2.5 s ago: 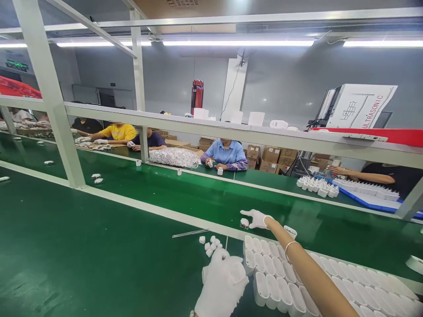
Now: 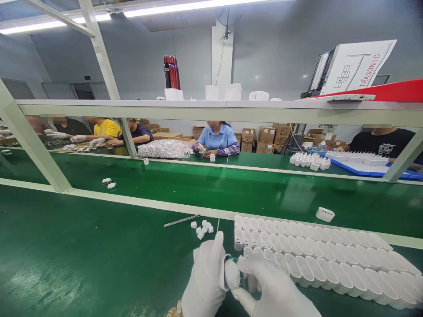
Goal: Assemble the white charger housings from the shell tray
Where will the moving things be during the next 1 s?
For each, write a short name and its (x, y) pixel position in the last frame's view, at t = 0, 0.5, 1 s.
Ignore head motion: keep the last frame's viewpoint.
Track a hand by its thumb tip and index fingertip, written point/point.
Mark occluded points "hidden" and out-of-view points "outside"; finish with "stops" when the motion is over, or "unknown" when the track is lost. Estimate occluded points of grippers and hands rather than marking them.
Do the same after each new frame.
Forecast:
white charger shell: (225, 272) (221, 264) (226, 270)
circuit board with white cap: hidden (224, 264) (228, 272)
left hand: (220, 258)/(218, 234) (214, 250)/(217, 232) (240, 275)/(237, 244)

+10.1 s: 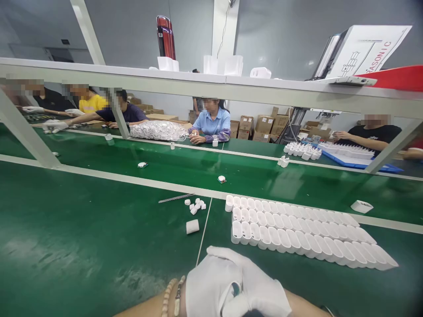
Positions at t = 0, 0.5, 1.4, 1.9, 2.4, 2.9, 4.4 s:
white charger shell: (231, 292) (232, 299) (262, 179) (273, 180) (281, 185) stops
circuit board with white cap: (235, 290) (232, 299) hidden hidden hidden hidden hidden
white charger shell: (229, 203) (229, 203) (229, 203) (224, 203) (213, 220) (215, 237) (211, 260)
circuit board with white cap: (222, 179) (222, 179) (222, 179) (222, 179) (223, 196) (224, 228) (212, 257)
right hand: outside/(208, 249) (227, 302)/(218, 283) (246, 195)/(245, 193) (243, 181)/(244, 178) unknown

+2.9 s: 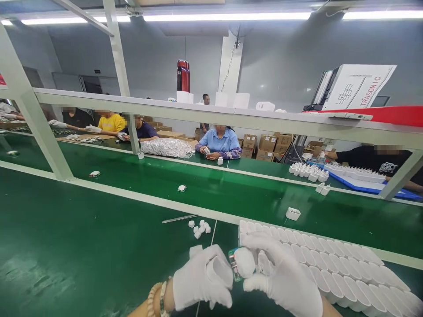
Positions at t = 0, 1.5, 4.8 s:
white charger shell: (223, 269) (221, 297) (295, 221)
circuit board with white cap: (242, 262) (223, 294) hidden
circuit board with white cap: (182, 188) (182, 188) (239, 260)
left hand: (232, 296)/(223, 272) (233, 305)/(233, 281) unknown
right hand: (240, 284)/(240, 243) (211, 307)/(214, 278) (248, 265)/(240, 242)

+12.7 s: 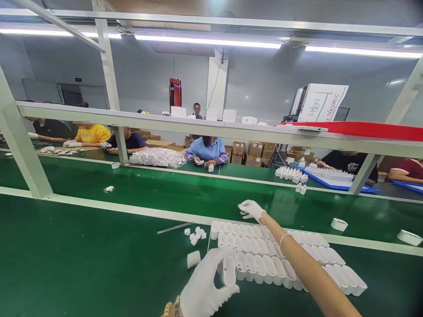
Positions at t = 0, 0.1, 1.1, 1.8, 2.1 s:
white charger shell: (229, 269) (227, 268) (223, 267) stops
circuit board with white cap: (241, 208) (242, 205) (237, 263) (231, 266) (230, 266)
left hand: (229, 287)/(230, 252) (227, 284)/(228, 250) (223, 269)/(229, 250) stops
right hand: (239, 196)/(239, 195) (240, 195)/(239, 195) (240, 282)/(239, 278) (238, 275)/(233, 275) (237, 263)/(230, 264)

